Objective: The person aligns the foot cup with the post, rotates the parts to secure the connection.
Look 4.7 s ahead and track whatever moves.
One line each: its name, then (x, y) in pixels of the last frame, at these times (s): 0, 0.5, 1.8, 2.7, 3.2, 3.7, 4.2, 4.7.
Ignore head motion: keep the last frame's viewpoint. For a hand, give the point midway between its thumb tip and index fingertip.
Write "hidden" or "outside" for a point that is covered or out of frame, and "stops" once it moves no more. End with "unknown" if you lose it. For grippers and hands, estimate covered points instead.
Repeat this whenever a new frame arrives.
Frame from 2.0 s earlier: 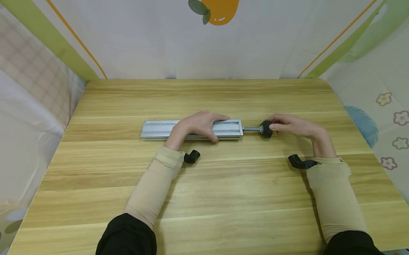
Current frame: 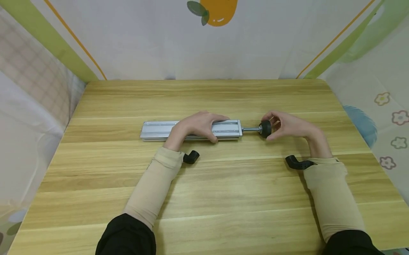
right hand: (262, 130) (264, 126) (263, 127) (262, 125) (262, 125) (261, 125) (261, 123) (261, 118)

